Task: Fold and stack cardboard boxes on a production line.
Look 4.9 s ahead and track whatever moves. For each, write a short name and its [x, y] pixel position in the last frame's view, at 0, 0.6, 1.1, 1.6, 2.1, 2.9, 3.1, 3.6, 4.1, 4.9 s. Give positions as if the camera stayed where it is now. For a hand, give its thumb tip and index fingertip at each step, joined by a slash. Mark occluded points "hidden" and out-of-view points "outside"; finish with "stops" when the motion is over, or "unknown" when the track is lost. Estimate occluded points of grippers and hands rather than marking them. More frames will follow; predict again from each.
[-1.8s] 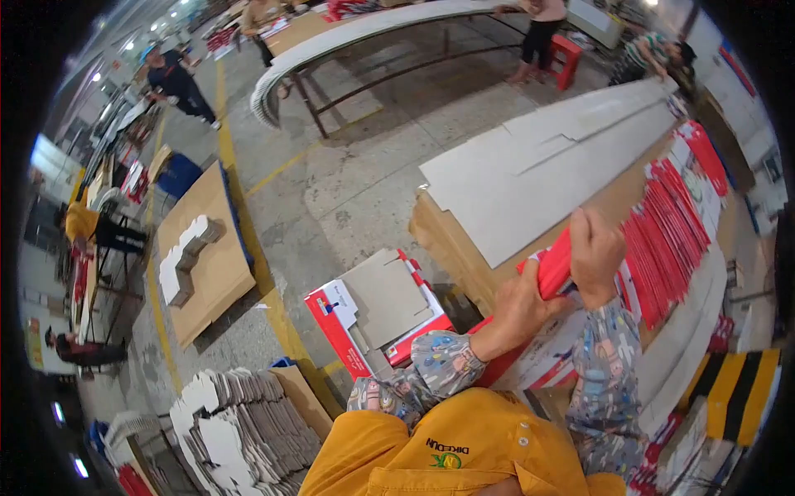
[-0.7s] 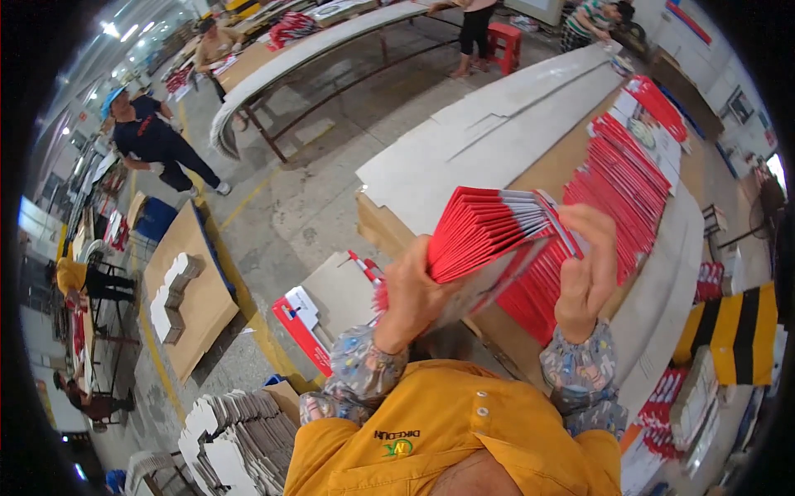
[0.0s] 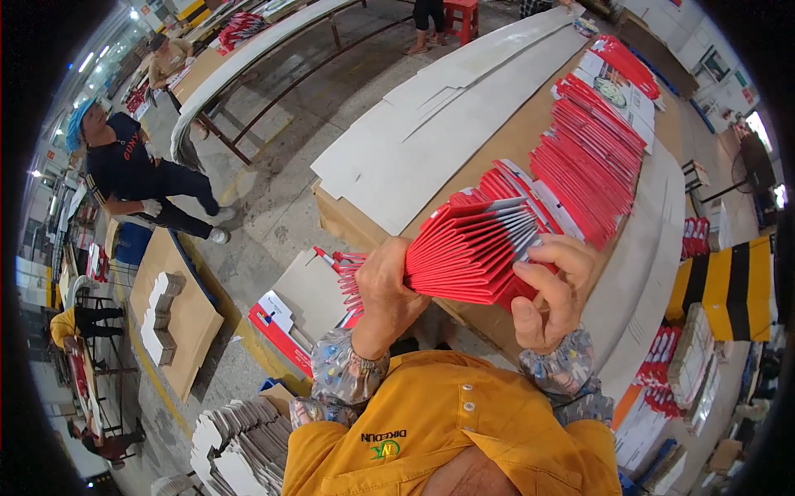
bundle of flat red-and-white cartons: [457, 255] [456, 263] [453, 269] [445, 277] [438, 283] [423, 279] [417, 273] [418, 223] [419, 244] [460, 266]
bundle of flat red-and-white cartons: hidden hidden hidden hidden hidden hidden hidden [569, 182] [585, 191] [574, 186]
left hand: [438, 263]/[420, 253] [436, 264]/[423, 254] [434, 268]/[423, 256] [433, 274]/[422, 261] [429, 284]/[421, 263] [430, 282]/[426, 255] [432, 277]/[429, 233] [392, 215]/[384, 192] [382, 243]/[364, 219] [403, 220]/[399, 209]
right hand: [511, 299]/[522, 265] [515, 304]/[526, 278] [509, 301]/[515, 265] [500, 311]/[508, 283] [499, 313]/[507, 273] [506, 257]/[497, 233] [510, 249]/[505, 231] [688, 232]/[696, 208] [554, 128]/[554, 130] [525, 251]/[523, 244]

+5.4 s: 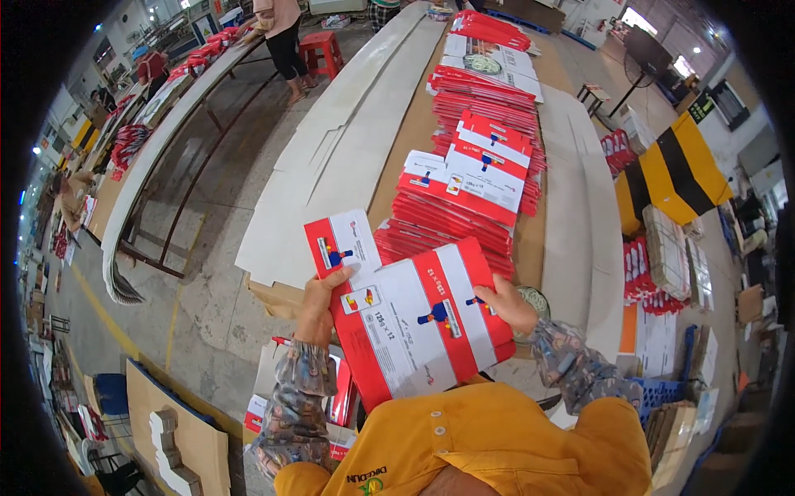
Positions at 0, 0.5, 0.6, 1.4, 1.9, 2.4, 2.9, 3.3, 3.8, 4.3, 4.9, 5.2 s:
bundle of flat red-and-white cartons: [412, 320] [402, 318] [398, 319] [398, 345] [407, 346] [438, 352] [432, 355] [455, 356] [472, 368] [444, 369] [428, 360] [422, 361]
pale rubber band: hidden hidden hidden hidden hidden hidden [524, 291] [538, 273] [498, 288] [421, 314] [389, 322] [375, 311]
left hand: [353, 274]/[350, 266] [376, 277]/[368, 260] [372, 283]/[364, 264] [364, 325]/[329, 298] [380, 359]/[350, 336] [424, 367]/[389, 338] [403, 372]/[363, 348] [451, 377]/[425, 344] [475, 376]/[465, 331] [450, 353]/[428, 321] [421, 342]/[396, 314] [405, 337]/[379, 311]
right hand: [478, 291]/[480, 288] [381, 268]/[403, 240] [377, 267]/[400, 253] [459, 298]/[477, 276] [516, 299]/[515, 290] [518, 297]/[519, 296] [528, 295]/[529, 292] [548, 273]/[544, 275] [464, 302]/[463, 307] [435, 299]/[438, 300] [460, 303]/[463, 298] [416, 298]/[406, 285]

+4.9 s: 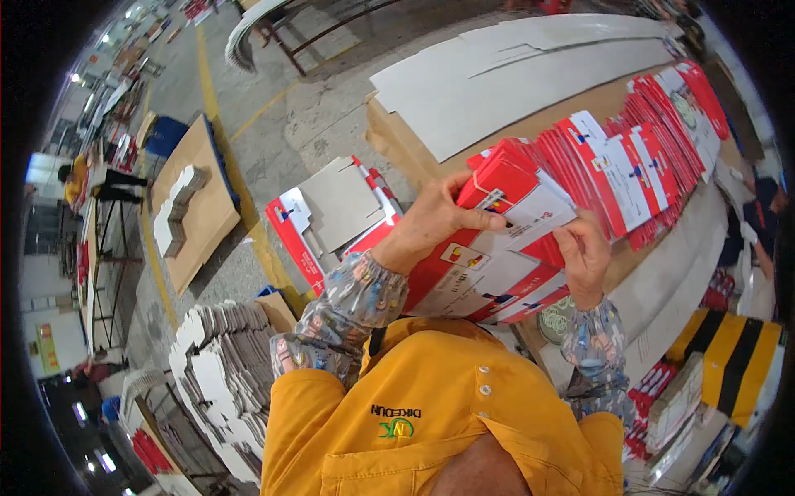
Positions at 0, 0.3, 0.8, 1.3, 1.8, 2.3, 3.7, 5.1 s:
bundle of flat red-and-white cartons: [491, 254] [468, 259] [435, 254] [361, 224] [250, 180] [288, 184] [333, 228] [340, 227]
pale rubber band: [489, 193] [480, 181] [423, 158] [300, 142] [308, 67] hidden hidden hidden
left hand: [508, 226]/[501, 192] [493, 216]/[483, 183] [422, 295]/[417, 263] [340, 255]/[337, 238] [300, 180]/[291, 176] [265, 207]/[237, 200] [293, 242]/[285, 251] [285, 221]/[285, 223]
right hand: [554, 235]/[561, 233] [523, 200]/[519, 187] [482, 166]/[474, 160] [463, 188]/[471, 181] [275, 139]/[302, 131] [336, 146]/[346, 126] [374, 186]/[374, 185] [363, 201]/[368, 202]

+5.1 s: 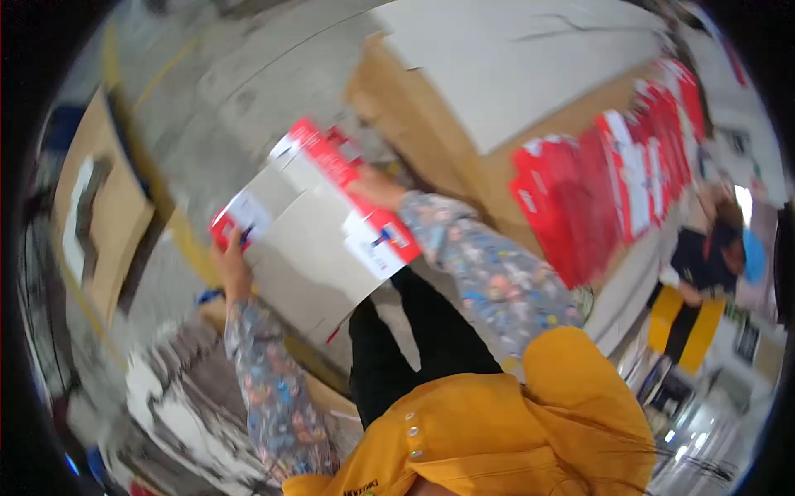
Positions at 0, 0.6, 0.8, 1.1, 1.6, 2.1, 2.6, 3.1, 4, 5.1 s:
bundle of flat red-and-white cartons: [325, 229] [354, 230] stops
bundle of flat red-and-white cartons: [634, 174] [634, 174] [632, 180] [617, 168] [629, 188] [483, 126] [500, 161] [565, 191] [580, 184] [559, 232]
left hand: [232, 223]/[230, 222] [193, 225]/[182, 231] [192, 218]/[166, 221] [487, 185]/[477, 158] [607, 177]/[598, 183] [448, 115]/[435, 108] [461, 145]/[429, 126] [558, 151]/[535, 121] [591, 154]/[580, 146] [572, 207]/[546, 173]
right hand: [349, 183]/[349, 179] [568, 189]/[578, 181] [633, 228]/[637, 238] [627, 218]/[623, 211] [635, 241]/[634, 236] [593, 234]/[616, 217] [584, 229]/[603, 199] [621, 221]/[613, 194] [574, 224]/[586, 190] [577, 234]/[588, 188]

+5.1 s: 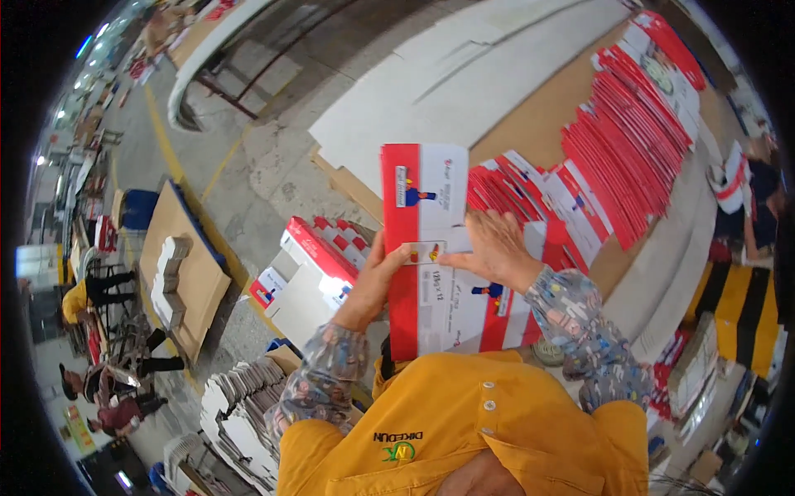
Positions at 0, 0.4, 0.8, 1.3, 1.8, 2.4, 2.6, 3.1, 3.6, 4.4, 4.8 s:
bundle of flat red-and-white cartons: [450, 267] [440, 277] [411, 275] [423, 276] [460, 247] [443, 228] [416, 223] [619, 107] [576, 124] [575, 123] [622, 85]
left hand: [409, 247]/[405, 225] [360, 253]/[356, 242] [333, 259]/[333, 252] [364, 249]/[366, 245] [418, 210]/[419, 208] [427, 213]/[428, 209] [407, 218]/[401, 189] [586, 95]/[578, 60] [547, 137]/[537, 95] [558, 123]/[547, 96] [624, 118]/[598, 75]
right hand: [444, 265]/[459, 219] [536, 200]/[552, 185] [547, 249]/[564, 225] [579, 235]/[576, 221] [575, 197]/[573, 181] [427, 269]/[429, 229] [473, 214]/[501, 160] [606, 103]/[633, 101] [557, 137]/[584, 133] [553, 136]/[582, 130] unknown

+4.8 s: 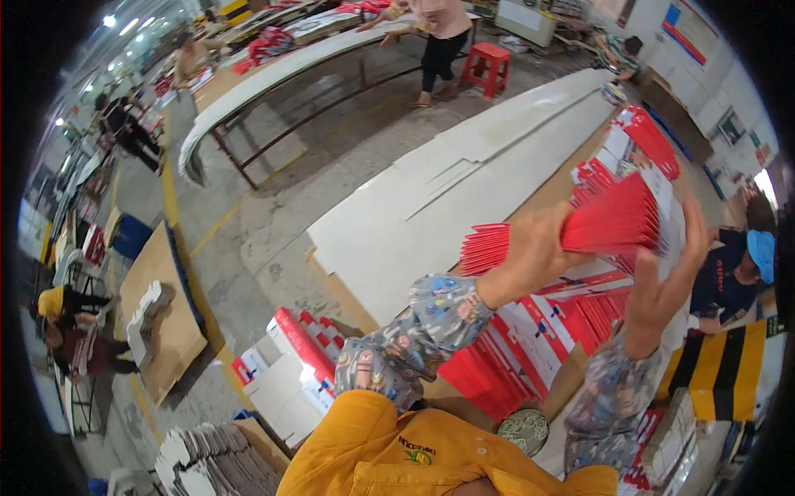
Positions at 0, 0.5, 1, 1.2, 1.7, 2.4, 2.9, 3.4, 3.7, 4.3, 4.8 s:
bundle of flat red-and-white cartons: [584, 236] [517, 310] [409, 394] [386, 433] [351, 446] [340, 458] [340, 471] [344, 484] [344, 486] [359, 474] [364, 469]
left hand: [584, 256]/[567, 220] [551, 308]/[509, 283] [414, 400]/[377, 382] [393, 414]/[360, 399] [358, 433]/[331, 422] [343, 439]/[325, 433] [346, 450]/[329, 444] [352, 462]/[337, 455] [353, 461]/[340, 455] [395, 473]/[363, 434] [390, 456]/[370, 419]
right hand: [638, 241]/[678, 200] [634, 205]/[612, 205] [476, 442]/[493, 388] [448, 485]/[459, 469] outside/[379, 493] outside outside outside outside [360, 439]/[377, 443] [337, 440]/[363, 435]

